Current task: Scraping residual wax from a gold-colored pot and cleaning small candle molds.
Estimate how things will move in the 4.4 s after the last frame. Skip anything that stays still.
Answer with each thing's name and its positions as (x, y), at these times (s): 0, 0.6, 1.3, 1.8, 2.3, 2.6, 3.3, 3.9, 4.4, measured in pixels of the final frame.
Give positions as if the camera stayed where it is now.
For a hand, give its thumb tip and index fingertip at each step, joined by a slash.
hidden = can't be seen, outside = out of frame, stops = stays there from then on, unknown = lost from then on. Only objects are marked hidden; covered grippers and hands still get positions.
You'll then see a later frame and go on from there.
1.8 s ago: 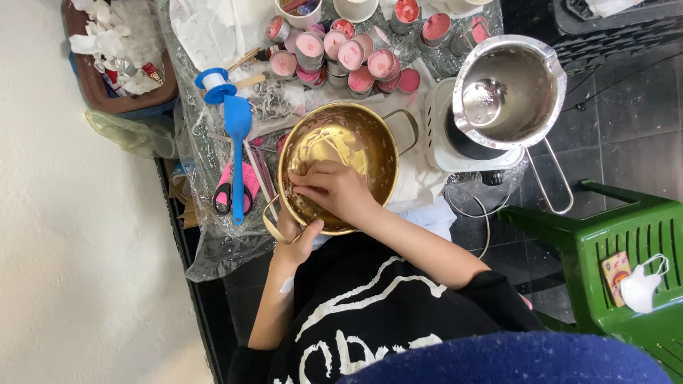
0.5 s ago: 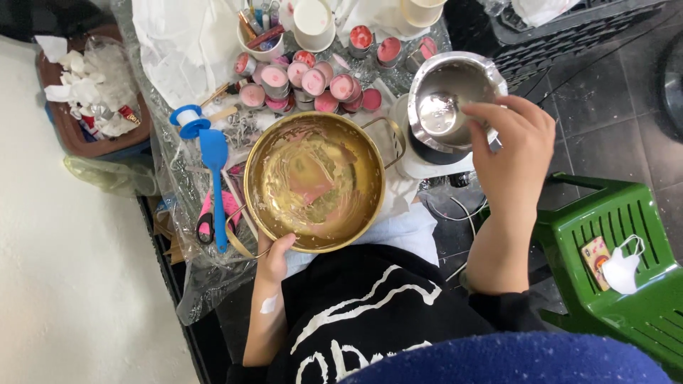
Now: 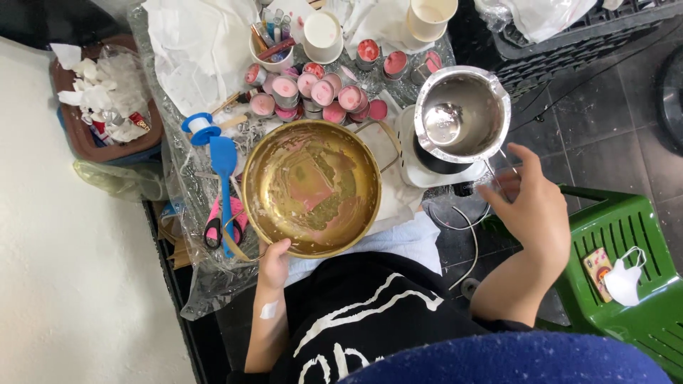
gold two-handled pot: (312, 189) (205, 189) (229, 147) (259, 121) (367, 122) (366, 117) (473, 111) stops
steel melting pot with wire handle: (462, 114) (326, 31) (261, 12) (221, 2) stops
left hand: (284, 242)/(277, 214) (204, 259)/(203, 241) (202, 206)/(203, 179) (208, 182)/(220, 155) (304, 141)/(296, 119) (300, 133)/(303, 115) (276, 187)/(273, 179) (269, 183)/(246, 174) (219, 174)/(215, 158)
right hand: (482, 189)/(515, 145) (380, 111)/(393, 78) (278, 78)/(296, 67) (346, 119)/(344, 108) (444, 82)/(429, 86) (439, 74)/(425, 78) (438, 97)/(430, 83) (449, 103)/(457, 64) (342, 138)/(329, 122)

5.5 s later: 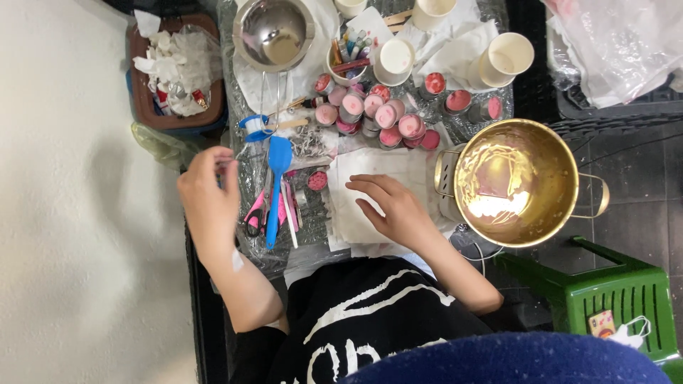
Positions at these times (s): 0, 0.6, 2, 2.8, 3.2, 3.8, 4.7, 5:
thin metal scraping tool: (225, 162) (547, 150) (508, 117) (510, 165) (570, 176) (523, 172) hidden hidden
left hand: (237, 163)/(230, 157) (488, 160)/(482, 118) (470, 110)/(491, 93) (505, 164)/(509, 157) (490, 160)/(488, 155) (461, 144)/(467, 110) (452, 134)/(473, 108) (438, 142)/(464, 116)
right hand: (358, 203)/(348, 187) (553, 164)/(555, 155) (515, 129)/(518, 122) (518, 173)/(511, 167) (575, 188)/(579, 171) (530, 181)/(530, 174) (536, 205)/(551, 220) (485, 211)/(517, 218)

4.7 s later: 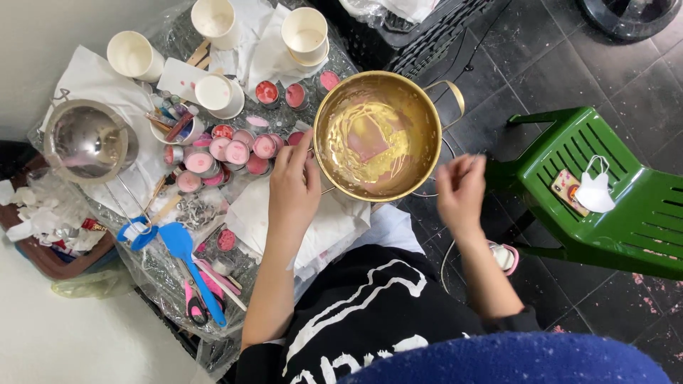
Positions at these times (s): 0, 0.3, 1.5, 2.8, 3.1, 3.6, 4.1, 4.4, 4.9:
thin metal scraping tool: hidden hidden (486, 144) (366, 163) hidden hidden hidden (400, 89) (428, 82)
pink wax piece: (366, 139) (366, 139) (366, 139) (366, 139) (366, 139) (358, 148) (362, 134) (375, 116) (383, 131)
left hand: (311, 160)/(312, 128) (306, 170)/(312, 136) (301, 168)/(309, 137) (322, 170)/(312, 139) stops
right hand: (439, 166)/(459, 173) (405, 190)/(434, 182) (484, 157)/(482, 158) (384, 171)/(379, 167) (381, 180)/(390, 153) (367, 159)/(381, 154) (376, 131)/(389, 126) (389, 116)/(410, 110) (401, 126)/(409, 112)

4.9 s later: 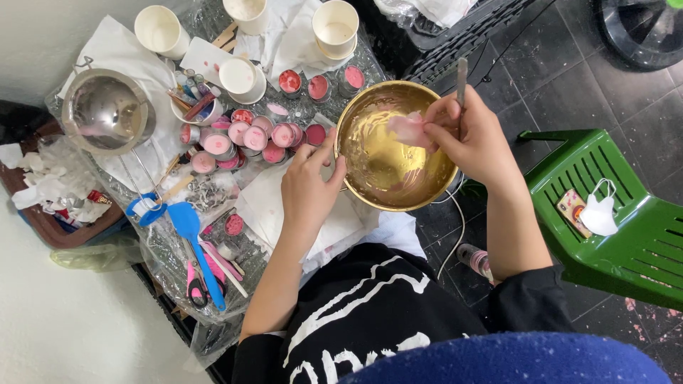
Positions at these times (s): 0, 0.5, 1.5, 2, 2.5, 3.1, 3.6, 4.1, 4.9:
thin metal scraping tool: (461, 85) (459, 95) (395, 149) (427, 142) (424, 137) hidden hidden hidden (381, 121)
pink wax piece: (410, 130) (408, 126) (385, 168) (367, 163) (369, 159) (392, 144) (392, 144) (392, 144) (382, 146)
left hand: (342, 160)/(335, 129) (345, 165)/(322, 132) (378, 176)/(374, 168) (365, 169)/(362, 165) (374, 157)/(368, 150) (347, 165)/(338, 141) (346, 161)/(335, 143) (333, 151)/(322, 136) (332, 147)/(322, 123)
right hand: (428, 127)/(439, 114) (427, 128)/(456, 125) (390, 172)/(407, 162) (415, 154)/(432, 150) (439, 147)/(439, 139) (459, 171)/(468, 177) (418, 192)/(432, 187) (426, 189)/(438, 188) (391, 127)/(397, 118)

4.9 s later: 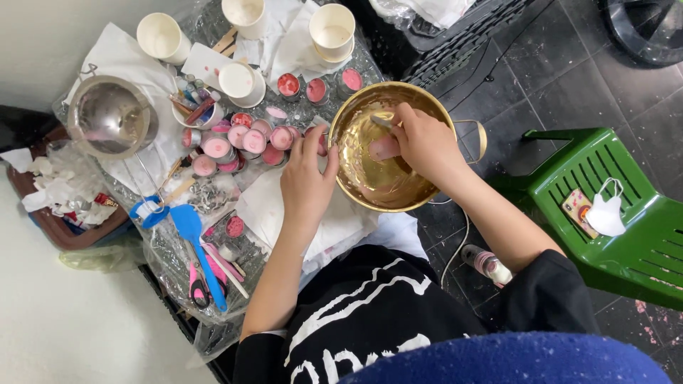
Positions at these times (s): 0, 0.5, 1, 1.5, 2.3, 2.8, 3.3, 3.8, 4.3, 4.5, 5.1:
thin metal scraping tool: (383, 124) (374, 127) (384, 121) (367, 131) (360, 135) (360, 137) (357, 151) (357, 136) (356, 151) (359, 159) (356, 158)
right hand: (394, 129)/(399, 120) (390, 133)/(392, 127) (397, 124)/(403, 120) (381, 135)/(382, 127) (377, 132)/(373, 128) (376, 133)/(374, 130) (372, 152)/(366, 146) (375, 133)/(370, 132) (371, 148)/(367, 142) (375, 155)/(369, 150) (370, 152)/(365, 148)

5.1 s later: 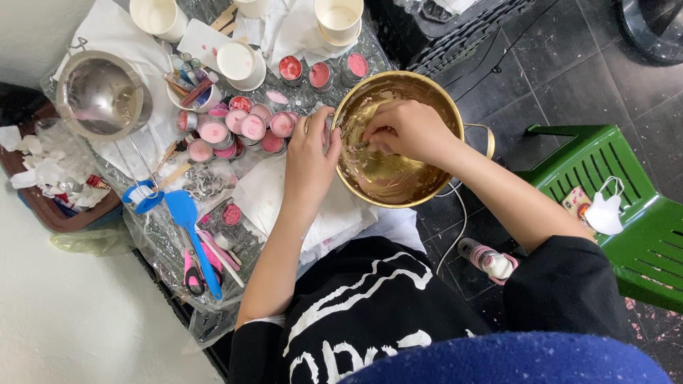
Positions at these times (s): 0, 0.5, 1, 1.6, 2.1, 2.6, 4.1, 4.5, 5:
thin metal scraping tool: (360, 146) (361, 155) (362, 153) (366, 173) (366, 170) (366, 170) (382, 166) (423, 143) (426, 109)
left hand: (337, 132)/(331, 110) (339, 131)/(333, 110) (336, 129)/(330, 106) (341, 130)/(335, 108) (340, 129)/(336, 108) (342, 129)/(337, 109) (343, 129)/(339, 109) (344, 139)/(326, 124) (351, 178)/(334, 199)
right hand: (375, 141)/(370, 137) (376, 151)/(369, 149) (378, 145)/(373, 143) (378, 165)/(374, 165) (377, 164)/(372, 163) (374, 164)/(368, 163) (389, 162)/(386, 162) (445, 147)/(436, 140) (443, 113)/(437, 104)

